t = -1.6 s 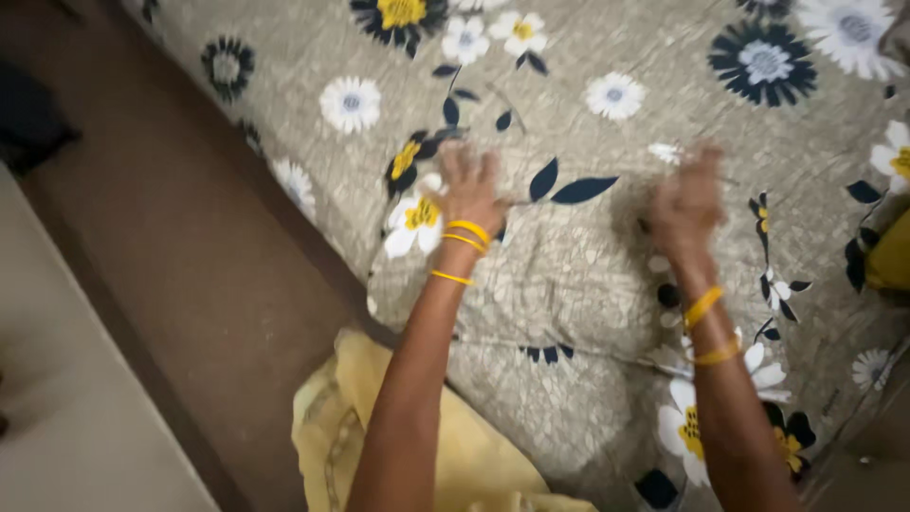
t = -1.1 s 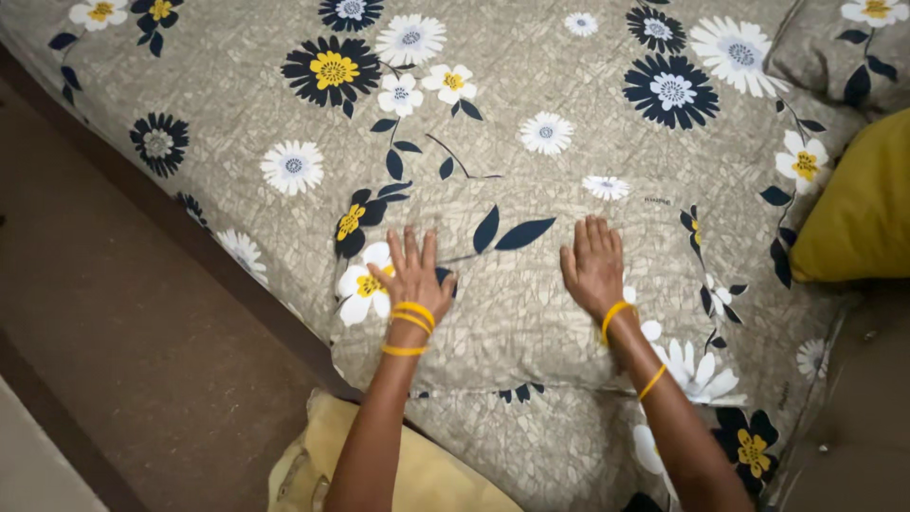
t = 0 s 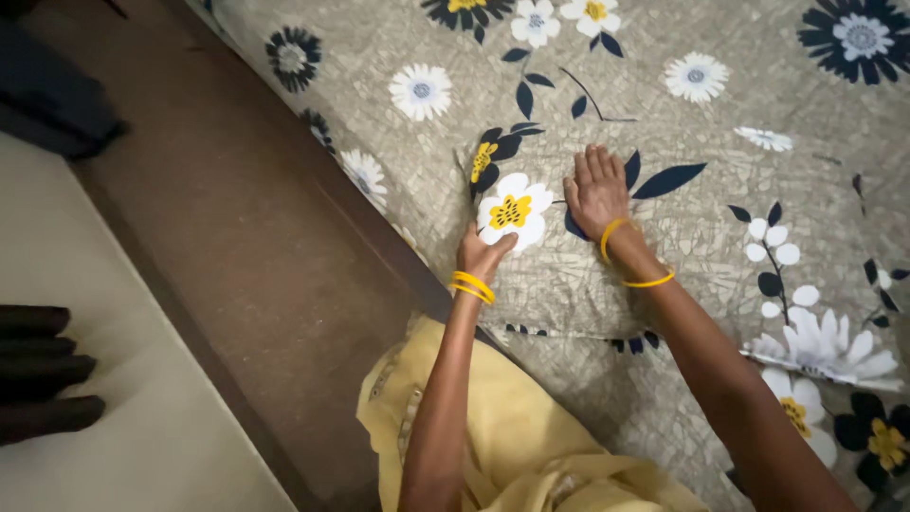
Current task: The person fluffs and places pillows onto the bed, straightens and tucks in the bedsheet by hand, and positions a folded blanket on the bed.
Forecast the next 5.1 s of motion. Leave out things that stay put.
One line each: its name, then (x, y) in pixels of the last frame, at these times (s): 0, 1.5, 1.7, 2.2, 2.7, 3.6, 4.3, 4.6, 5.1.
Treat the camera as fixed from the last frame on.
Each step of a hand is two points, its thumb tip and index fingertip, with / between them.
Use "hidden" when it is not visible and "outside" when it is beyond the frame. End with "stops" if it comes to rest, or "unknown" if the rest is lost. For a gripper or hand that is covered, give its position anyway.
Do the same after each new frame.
grey floral pillow: (661, 245) (721, 276) (721, 276) (721, 276) (721, 276) (721, 276) (721, 276) (731, 264) (810, 251)
left hand: (517, 239)/(495, 222) (712, 292)/(705, 232) (727, 285)/(730, 228) (786, 321)/(801, 262) (793, 359)/(807, 297) (626, 245)/(599, 194) (595, 233)/(565, 185) (570, 203)/(502, 180) (571, 214)/(552, 179)
right hand: (572, 179)/(586, 151) (757, 294)/(775, 264) (766, 263)/(799, 230) (824, 269)/(848, 249) (908, 325)/outside (861, 255)/(884, 229) (753, 160)/(769, 159) (772, 152)/(799, 165) outside

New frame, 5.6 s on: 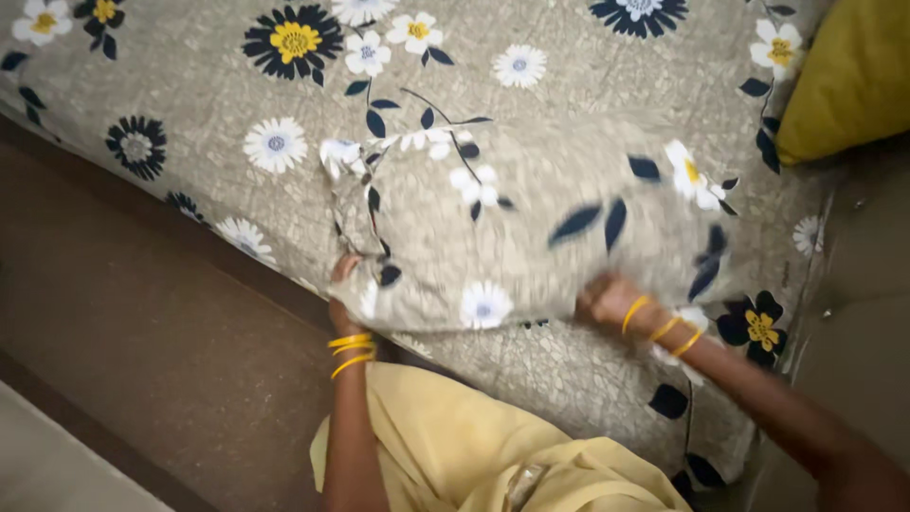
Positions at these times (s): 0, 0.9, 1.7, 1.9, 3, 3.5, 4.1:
grey floral pillow: (526, 220) (517, 232) (517, 232) (517, 232) (517, 232) (517, 232) (514, 239)
left hand: (365, 277)/(349, 262) (456, 223)/(427, 183) (482, 169)/(463, 129) (493, 166)/(471, 122) (599, 266)/(588, 209) (509, 336)/(486, 290) (375, 329)/(371, 327)
right hand: (592, 303)/(595, 296) (542, 180)/(553, 151) (606, 116)/(616, 105) (613, 130)/(626, 116) (648, 227)/(661, 203) (556, 266)/(568, 232) (445, 343)/(437, 294)

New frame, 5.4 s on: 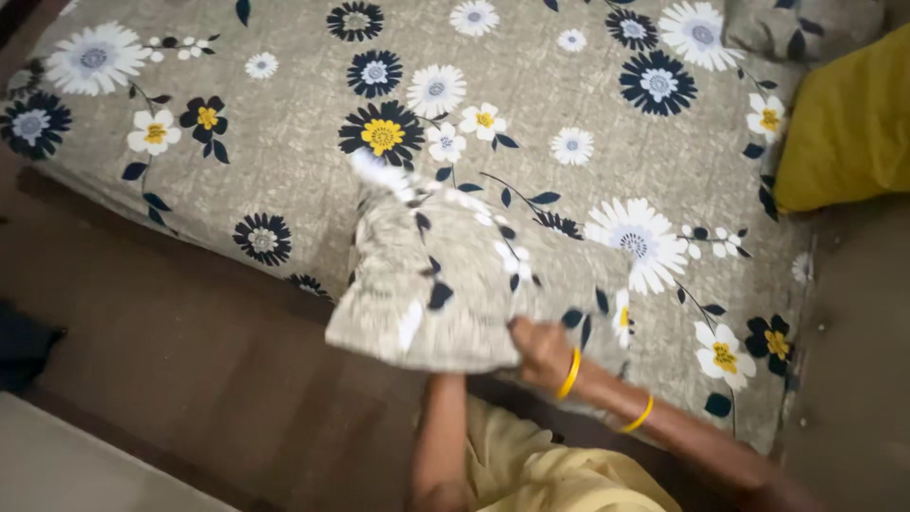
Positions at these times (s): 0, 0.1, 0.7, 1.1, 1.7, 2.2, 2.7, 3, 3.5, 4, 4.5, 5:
grey floral pillow: (476, 284) (472, 279) (496, 171) (393, 188) (466, 227) (441, 206) (355, 212) (372, 200) (603, 175) (547, 224) (556, 225) (556, 225)
left hand: (459, 281)/(467, 271) (452, 274)/(458, 263) (378, 147)/(380, 131) (357, 200)/(364, 186) (378, 82)/(361, 54) (360, 210)/(350, 196) (344, 218)/(336, 210) (396, 194)/(379, 183) (589, 173)/(590, 114) (533, 191)/(527, 153) (550, 190)/(544, 150) (545, 199)/(540, 162)
right hand: (525, 356)/(516, 339) (526, 369)/(517, 353) (423, 303)/(396, 282) (514, 201)/(520, 184) (483, 213)/(486, 200) (512, 190)/(505, 188) (525, 193)/(513, 189) (471, 189)/(453, 192) (555, 208)/(538, 212) (593, 264)/(597, 269) (577, 209)/(599, 191) (575, 214)/(594, 195)

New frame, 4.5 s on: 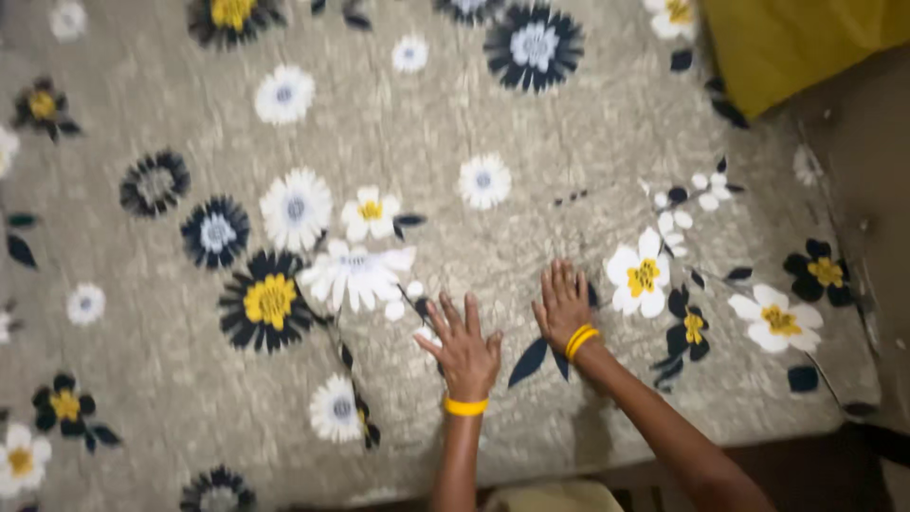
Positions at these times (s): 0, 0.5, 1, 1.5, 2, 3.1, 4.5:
left hand: (499, 327)/(466, 287) (498, 337)/(468, 295) (451, 334)/(418, 296) (461, 319)/(432, 282) (521, 290)/(495, 265) (493, 392)/(461, 357) (415, 368)/(353, 366)
right hand: (536, 304)/(549, 269) (537, 314)/(546, 279) (469, 302)/(475, 265) (474, 284)/(478, 251) (632, 241)/(642, 215) (561, 364)/(563, 332) (637, 278)/(672, 278)

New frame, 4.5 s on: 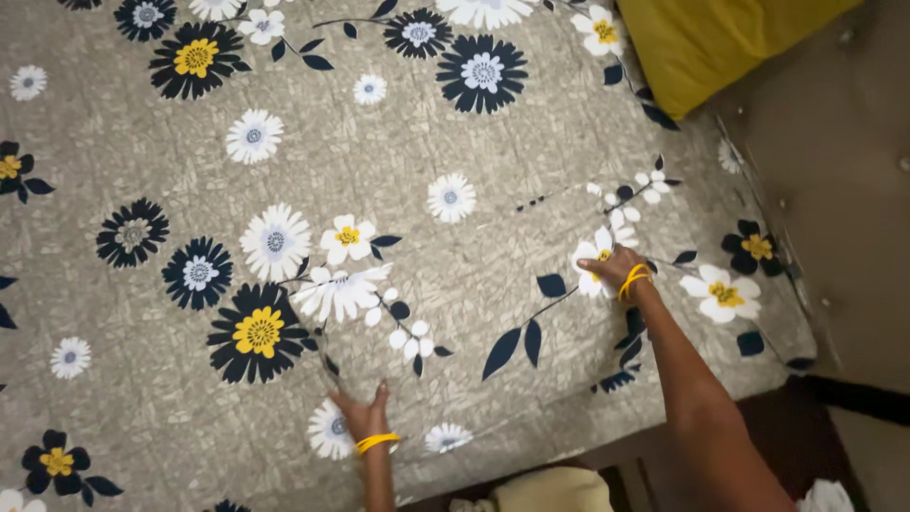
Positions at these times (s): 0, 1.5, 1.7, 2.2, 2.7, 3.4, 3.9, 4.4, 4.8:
grey floral pillow: (483, 320) (730, 225) (701, 229) (717, 225) stops
left hand: (385, 378)/(324, 385) (712, 111)/(692, 74) (700, 120)/(665, 87) (724, 193)/(677, 158) (729, 185)/(699, 145) (697, 109)/(675, 75) (736, 230)/(699, 187) (552, 339)/(530, 298) (398, 451)/(361, 441)
right hand: (581, 258)/(614, 254) (878, 290)/(855, 308) (854, 289)/(852, 330) (844, 225)/(883, 208) (767, 142)/(803, 110) (740, 81)/(759, 55) (851, 199)/(871, 183) (691, 316)/(714, 292) (506, 372)/(512, 341)

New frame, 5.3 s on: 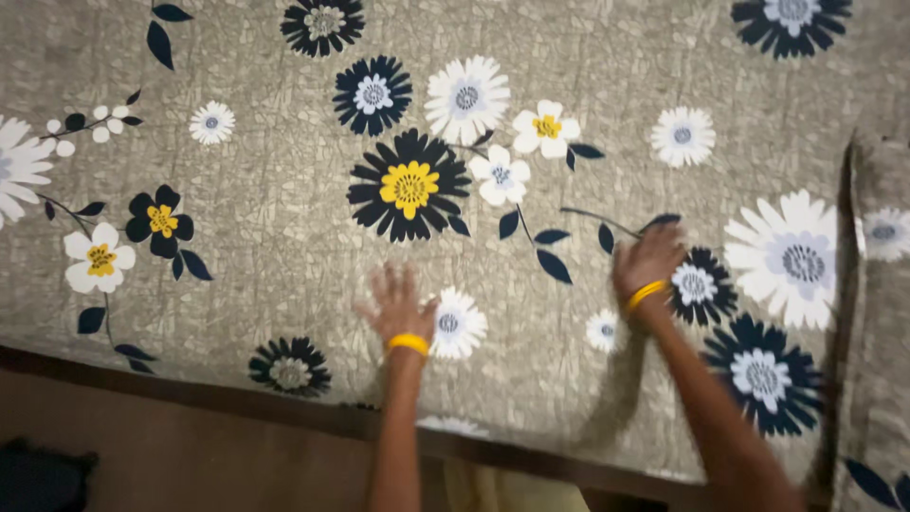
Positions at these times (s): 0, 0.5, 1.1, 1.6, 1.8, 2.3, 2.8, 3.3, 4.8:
left hand: (441, 300)/(414, 263) (384, 275)/(339, 260) (387, 284)/(343, 265) (267, 309)/(235, 287) (172, 343)/(127, 337) (202, 281)/(166, 250) (93, 321)/(46, 305) (55, 313)/(17, 286) outside
right hand: (618, 250)/(648, 230) (511, 214)/(508, 199) (375, 271)/(359, 248) (371, 230)/(372, 199) (365, 234)/(366, 201) (366, 241)/(366, 206) (347, 233)/(349, 200) (166, 279)/(165, 248) (4, 234)/(11, 210)

